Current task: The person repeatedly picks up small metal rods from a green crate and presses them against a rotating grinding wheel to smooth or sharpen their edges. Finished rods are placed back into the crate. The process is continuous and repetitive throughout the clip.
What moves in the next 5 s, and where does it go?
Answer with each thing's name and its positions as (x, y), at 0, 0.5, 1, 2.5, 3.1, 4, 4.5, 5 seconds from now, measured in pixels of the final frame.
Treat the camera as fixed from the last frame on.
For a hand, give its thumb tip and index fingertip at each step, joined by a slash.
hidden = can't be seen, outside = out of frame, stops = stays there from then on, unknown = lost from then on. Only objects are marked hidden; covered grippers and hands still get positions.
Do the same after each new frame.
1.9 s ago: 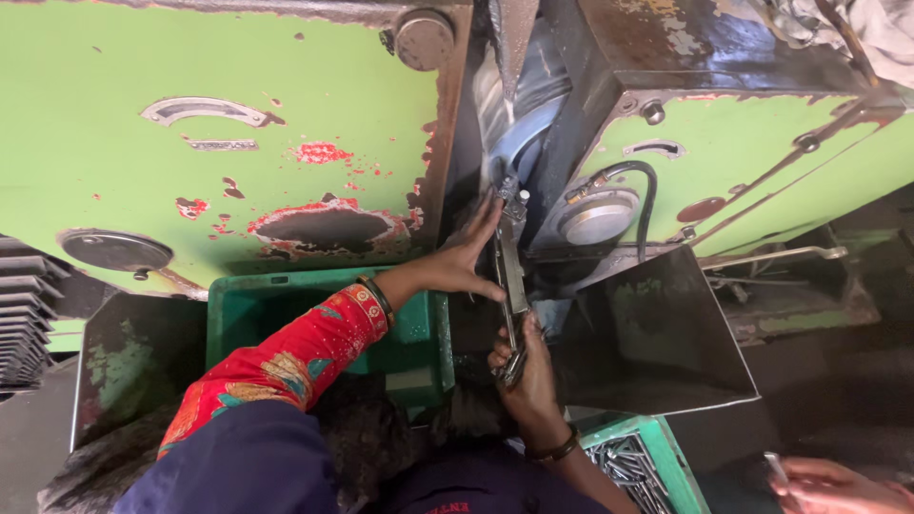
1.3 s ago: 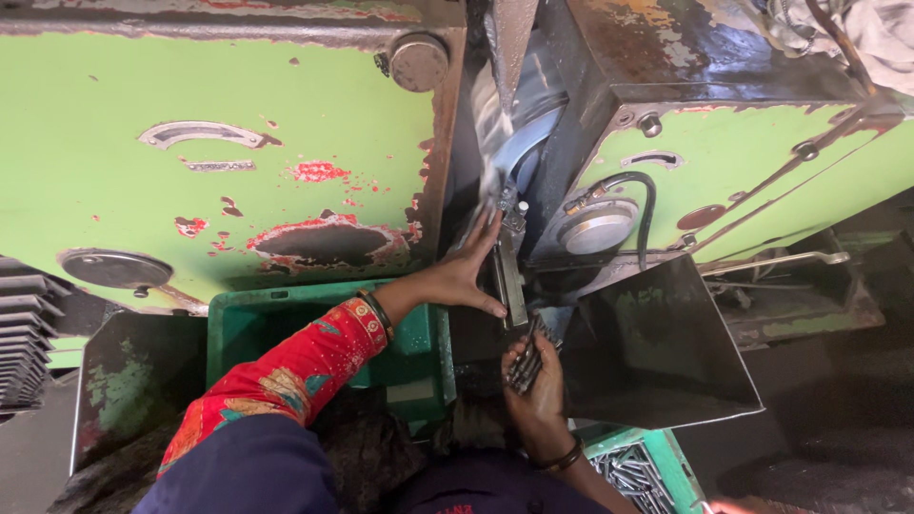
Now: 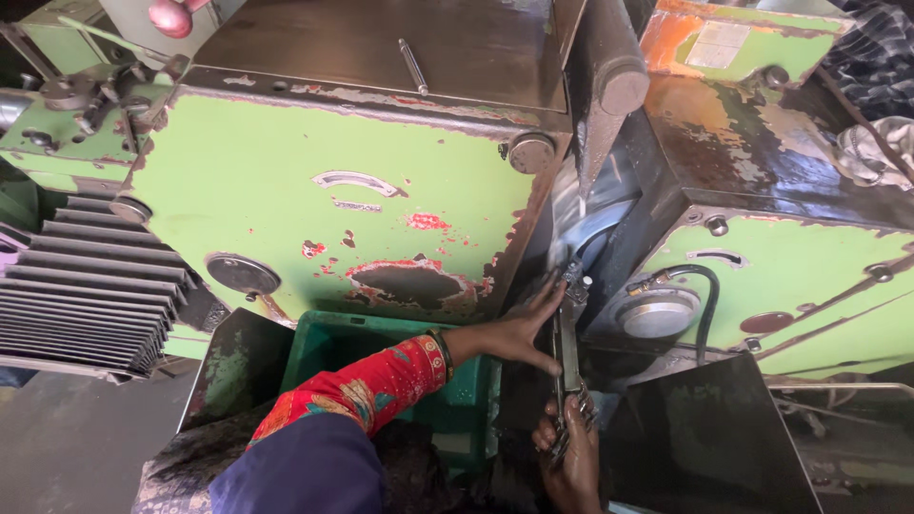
left hand: (554, 374)/(560, 278) (551, 377)/(560, 277) (561, 359)/(565, 281) (561, 338)/(570, 282) (555, 380)/(563, 277) (560, 349)/(567, 283) (560, 334)/(566, 282) (562, 351)/(566, 283)
right hand: (574, 399)/(567, 389) (571, 399)/(564, 395) (579, 414)/(581, 379) (599, 404)/(587, 398) (587, 401)/(570, 393) (580, 407)/(595, 381) (586, 407)/(579, 414) (587, 403)/(574, 405)

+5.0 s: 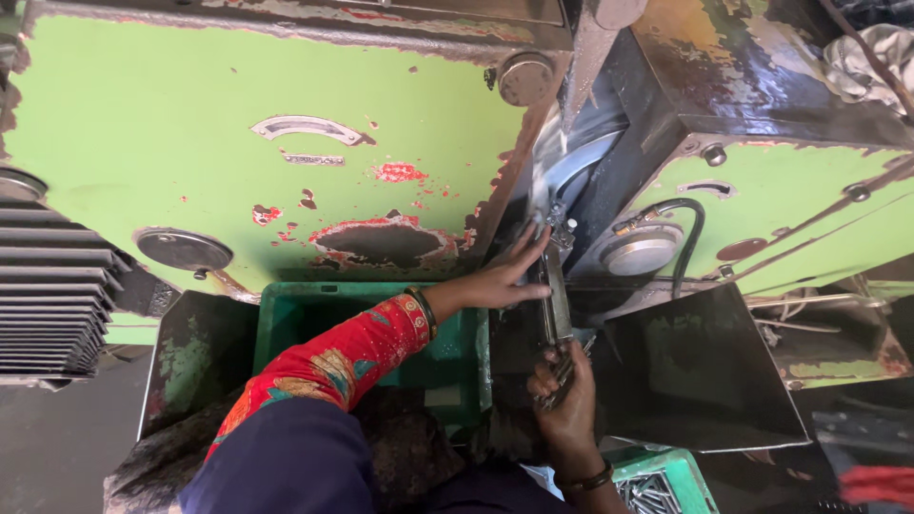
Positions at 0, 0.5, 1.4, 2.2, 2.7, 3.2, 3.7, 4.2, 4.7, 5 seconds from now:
bunch of small metal rods: (563, 374) (560, 370) (575, 368) (561, 374) (562, 376) (570, 361) (554, 358) (550, 381) stops
left hand: (547, 296)/(547, 226) (543, 319)/(546, 227) (544, 279)/(549, 225) (545, 282)/(547, 227) (546, 307)/(550, 229) (543, 283)/(547, 226) (544, 325)/(545, 223) (542, 332)/(545, 222) (546, 282)/(550, 225) (542, 324)/(545, 227)
right hand: (576, 345)/(564, 348) (573, 349)/(568, 341) (580, 349)/(571, 344) (576, 345)/(563, 346) (579, 346)/(567, 342) (559, 371)/(572, 327) (539, 364)/(565, 330) (561, 348)/(539, 350) (567, 352)/(546, 365) (551, 350)/(540, 337)

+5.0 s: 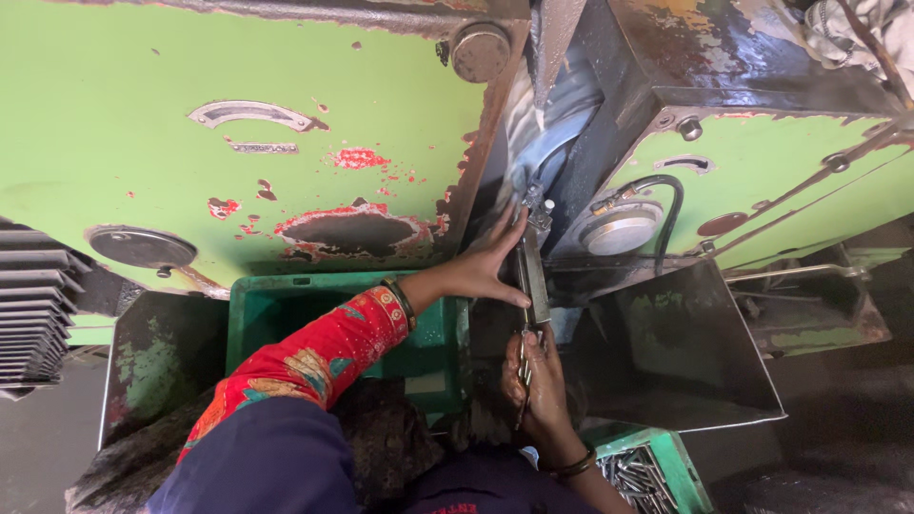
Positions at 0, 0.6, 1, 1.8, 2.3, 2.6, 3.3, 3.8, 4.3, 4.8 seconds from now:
bunch of small metal rods: (527, 363) (581, 332) (601, 320) (574, 308) (562, 340) (551, 340) (555, 343) (563, 330) (546, 333) (541, 337)
left hand: (523, 306)/(523, 207) (524, 265)/(528, 209) (524, 267)/(528, 210) (522, 265)/(525, 209) (530, 273)/(528, 208) (522, 308)/(524, 207) (523, 299)/(525, 208) (526, 266)/(529, 211) (526, 307)/(525, 204) (523, 314)/(521, 203)
right hand: (531, 332)/(521, 320) (624, 308)/(608, 301) (652, 309)/(633, 302) (584, 296)/(573, 287) (555, 336)/(556, 309) (555, 330)/(538, 320) (567, 334)/(563, 311) (574, 331)/(559, 333) (543, 334)/(540, 307) (550, 331)/(537, 324)

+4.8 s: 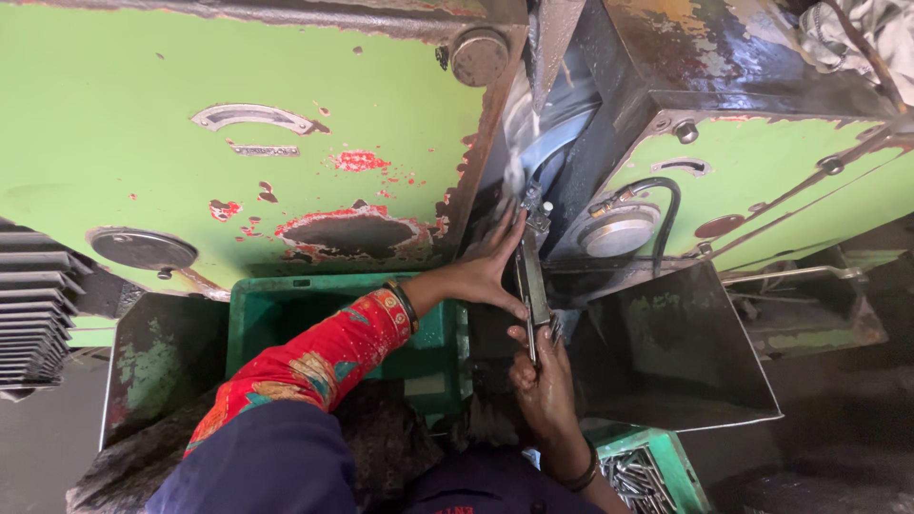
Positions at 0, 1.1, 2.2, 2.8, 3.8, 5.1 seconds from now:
bunch of small metal rods: (540, 340) (562, 348) (549, 352) (545, 351) (540, 341) (532, 344)
left hand: (521, 317)/(519, 207) (524, 273)/(528, 216) (523, 306)/(519, 218) (521, 275)/(524, 214) (522, 258)/(521, 204) (524, 285)/(524, 212)
right hand: (549, 334)/(536, 327) (574, 339)/(557, 322) (560, 333)/(554, 304) (565, 335)/(542, 321) (545, 336)/(550, 306) (545, 338)/(539, 340)

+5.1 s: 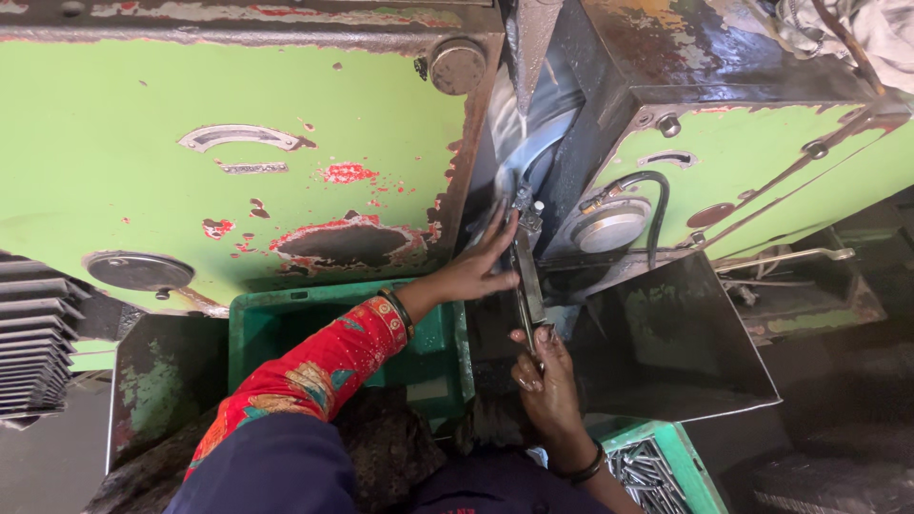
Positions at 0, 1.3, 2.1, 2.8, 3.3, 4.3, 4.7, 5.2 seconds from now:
bunch of small metal rods: (533, 340) (576, 331) hidden hidden hidden hidden hidden hidden
left hand: (522, 281)/(518, 208) (523, 279)/(519, 212) (523, 280)/(519, 211) (523, 290)/(519, 211) (520, 273)/(519, 209) (514, 255)/(515, 205) (512, 256)/(514, 208) (501, 255)/(506, 213)
right hand: (545, 333)/(539, 336) (582, 334)/(573, 313) (562, 326)/(545, 300) (563, 329)/(546, 303) (564, 329)/(544, 304) (642, 395)/(635, 339) (714, 467)/(723, 445) outside/(669, 503)

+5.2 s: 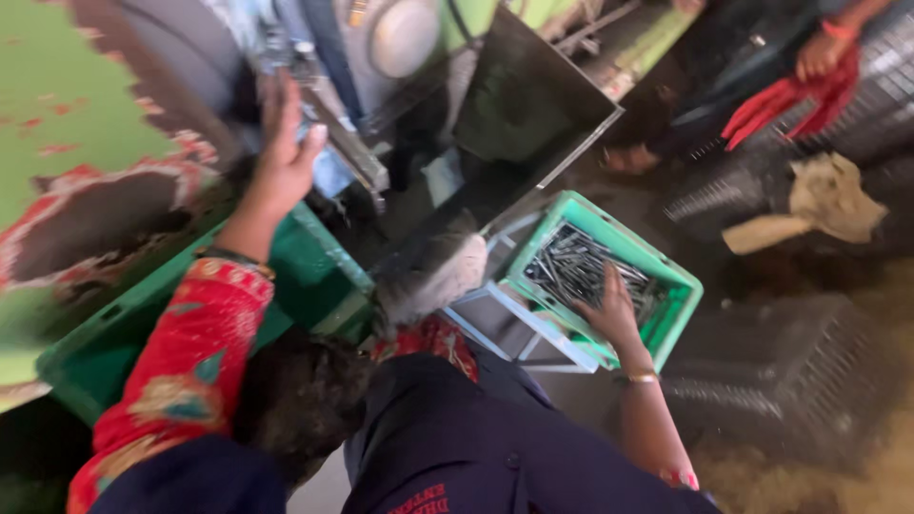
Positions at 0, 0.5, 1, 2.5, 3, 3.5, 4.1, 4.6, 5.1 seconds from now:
bunch of small metal rods: hidden hidden hidden hidden (572, 269) (581, 263) (571, 269) (443, 209) (429, 185)
left hand: (325, 129)/(293, 76) (321, 133)/(285, 77) (316, 135)/(282, 81) (316, 129)/(282, 67) (326, 125)/(293, 64) (331, 124)/(298, 63) (323, 121)/(286, 61) (344, 124)/(284, 49) (350, 133)/(290, 57)
right hand: (571, 302)/(608, 260) (547, 299)/(552, 234) (548, 287)/(554, 261) (566, 273)/(582, 244) (564, 256)/(559, 259) (575, 242)/(568, 241) (563, 268)/(558, 260) (442, 214)/(429, 202) (420, 171)/(414, 174)

